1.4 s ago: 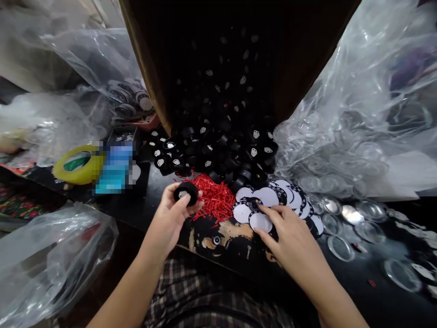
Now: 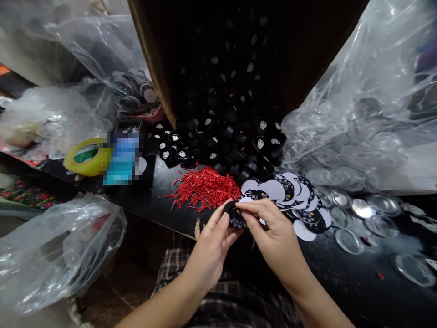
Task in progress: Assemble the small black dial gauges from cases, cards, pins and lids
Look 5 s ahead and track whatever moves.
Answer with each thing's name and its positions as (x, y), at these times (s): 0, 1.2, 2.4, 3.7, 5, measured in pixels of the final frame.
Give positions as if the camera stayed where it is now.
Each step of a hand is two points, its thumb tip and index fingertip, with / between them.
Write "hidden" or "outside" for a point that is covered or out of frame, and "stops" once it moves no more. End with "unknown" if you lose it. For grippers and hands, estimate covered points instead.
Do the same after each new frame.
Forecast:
black round gauge case: (231, 213) (222, 234) (223, 211) (233, 209) (247, 220)
round printed dial card: (237, 217) hidden (226, 209) hidden hidden
left hand: (227, 212)/(230, 201) (219, 238)/(225, 221) (226, 214)/(224, 203) (233, 214)/(233, 203) (255, 228)/(253, 208)
right hand: (247, 214)/(239, 208) (237, 233)/(232, 228) (233, 218)/(233, 226) (244, 213)/(241, 219) (257, 212)/(250, 213)

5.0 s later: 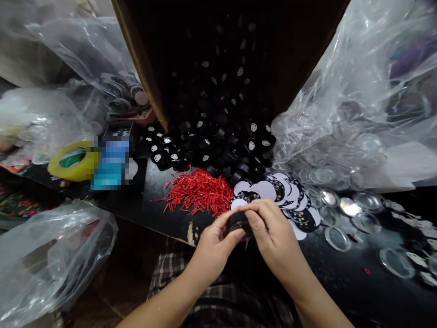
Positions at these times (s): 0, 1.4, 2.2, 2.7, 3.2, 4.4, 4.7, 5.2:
black round gauge case: hidden (191, 195) (217, 214) (227, 217) (225, 221) (208, 214) (208, 212) (221, 215)
round printed dial card: hidden hidden (234, 215) (232, 217) (229, 220) (209, 212) (208, 210) (225, 213)
left hand: (245, 230)/(244, 210) (203, 203)/(194, 185) (205, 204)/(217, 201) (226, 220)/(229, 206) (232, 228)/(234, 211) (210, 214)/(214, 207) (212, 213)/(211, 200) (226, 221)/(225, 208)
right hand: (247, 213)/(240, 215) (243, 215)/(243, 201) (235, 221)/(230, 207) (236, 213)/(239, 220) (234, 219)/(244, 225) (227, 217)/(229, 219) (230, 219)/(232, 228) (231, 221)/(231, 230)

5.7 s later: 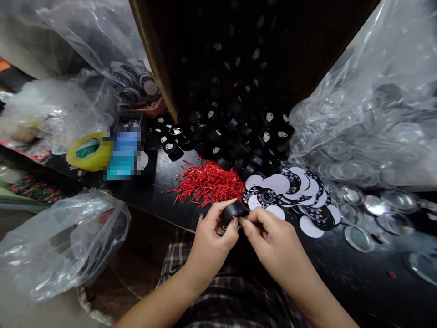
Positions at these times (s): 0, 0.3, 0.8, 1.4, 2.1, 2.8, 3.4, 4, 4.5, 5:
black round gauge case: (234, 212) (233, 205) (248, 208) (257, 211) (252, 218) (228, 220) hidden hidden hidden hidden
black round gauge case: hidden hidden hidden hidden hidden hidden hidden (237, 192) (230, 218) (237, 205)
round printed dial card: (243, 207) (246, 208) (253, 210) (259, 211) hidden hidden hidden hidden hidden hidden
round printed dial card: hidden hidden hidden hidden hidden hidden hidden hidden (272, 201) (248, 211)
small red pointer pin: (244, 211) (247, 211) (251, 210) (258, 211) hidden hidden hidden hidden hidden hidden
clear round plastic lid: hidden hidden hidden (287, 187) (253, 211) hidden hidden hidden hidden hidden
left hand: (235, 220)/(238, 205) (237, 215)/(236, 195) (245, 210)/(243, 193) (248, 206)/(256, 205) (258, 226)/(258, 203) (234, 229)/(236, 206) (226, 167)/(219, 156) (233, 201)/(227, 172) (230, 214)/(231, 202) (232, 203)/(238, 195)
right hand: (243, 219)/(250, 235) (245, 213)/(241, 214) (284, 197)/(277, 196) (299, 192)/(291, 185) (261, 195)/(257, 212) (234, 195)/(235, 217) (232, 221)/(230, 231) (244, 200)/(237, 201) (267, 198)/(269, 186) (256, 205)/(246, 200)

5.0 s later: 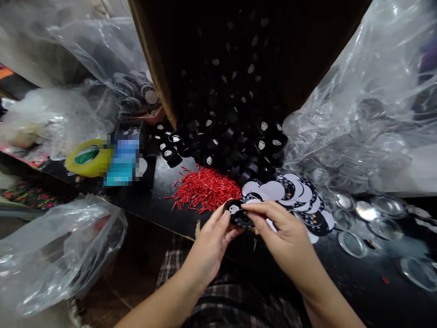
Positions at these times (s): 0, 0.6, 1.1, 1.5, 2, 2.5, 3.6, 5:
black round gauge case: (234, 211) (236, 220) (219, 226) (210, 206) (222, 213) (231, 209) (234, 212) (248, 221)
round printed dial card: (244, 218) (240, 220) (219, 225) (210, 205) (223, 211) (234, 208) hidden (248, 219)
left hand: (229, 210)/(235, 202) (243, 229)/(243, 214) (221, 227)/(220, 216) (214, 206)/(214, 199) (222, 215)/(224, 205) (234, 215)/(235, 204) (237, 219)/(237, 201) (251, 223)/(250, 202)
right hand: (252, 212)/(243, 207) (247, 219)/(247, 213) (238, 213)/(236, 214) (236, 208)/(237, 211) (240, 214)/(239, 218) (241, 216)/(239, 224) (243, 217)/(240, 220) (259, 208)/(251, 210)

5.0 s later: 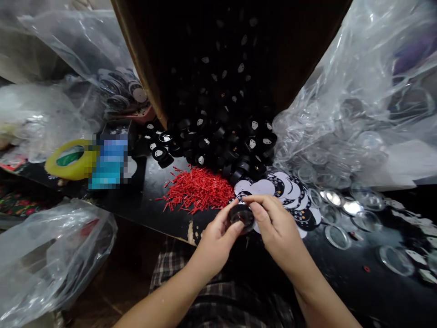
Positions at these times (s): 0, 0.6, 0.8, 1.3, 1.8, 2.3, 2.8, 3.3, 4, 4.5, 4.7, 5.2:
black round gauge case: (240, 220) (183, 249) hidden hidden hidden hidden hidden hidden hidden hidden hidden hidden
black round gauge case: hidden hidden hidden (194, 156) (213, 222) (217, 207) (227, 212) (230, 215) (205, 220) (207, 214) (207, 217) (213, 220)
round printed dial card: hidden hidden hidden (241, 211) (244, 212) (237, 204) (234, 211) (237, 215) (206, 219) (207, 213) (208, 216) (213, 219)
clear round plastic lid: (241, 216) (183, 245) hidden hidden hidden hidden hidden hidden hidden hidden hidden hidden
left hand: (243, 221)/(242, 201) (181, 253)/(185, 234) (151, 233)/(153, 218) (197, 160)/(192, 158) (203, 214)/(213, 210) (207, 200)/(223, 199) (225, 210)/(229, 198) (232, 220)/(231, 205) (208, 220)/(207, 212) (207, 213)/(206, 206) (208, 216)/(209, 208) (212, 216)/(213, 207)
right hand: (251, 207)/(243, 209) (234, 209)/(228, 219) (225, 213)/(221, 223) (243, 216)/(241, 201) (244, 214)/(245, 201) (239, 219)/(234, 210) (240, 205)/(241, 206) (238, 210)/(245, 216) (229, 209)/(230, 212) (229, 215)/(231, 217) (231, 211)/(233, 217) (230, 217)/(232, 221)

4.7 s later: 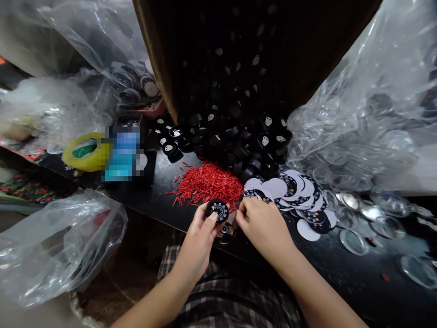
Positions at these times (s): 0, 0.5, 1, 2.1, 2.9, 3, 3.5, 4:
black round gauge case: (217, 212) (223, 215) (223, 209) (235, 213) (236, 206) (238, 206) (252, 215) (252, 217)
round printed dial card: (218, 211) (224, 214) (224, 208) hidden hidden hidden (255, 214) (253, 216)
small red pointer pin: hidden (236, 211) (238, 214) hidden hidden hidden (254, 216) (251, 215)
left hand: (219, 211)/(219, 203) (223, 211)/(223, 203) (221, 208)/(225, 199) (238, 219)/(237, 209) (234, 209)/(237, 198) (236, 207)/(238, 196) (246, 210)/(250, 201) (246, 208)/(256, 205)
right hand: (241, 208)/(242, 213) (239, 213)/(241, 217) (242, 215)/(243, 221) (244, 219)/(244, 231) (248, 212)/(243, 217) (249, 211)/(245, 216) (333, 201)/(330, 188) (271, 216)/(261, 197)

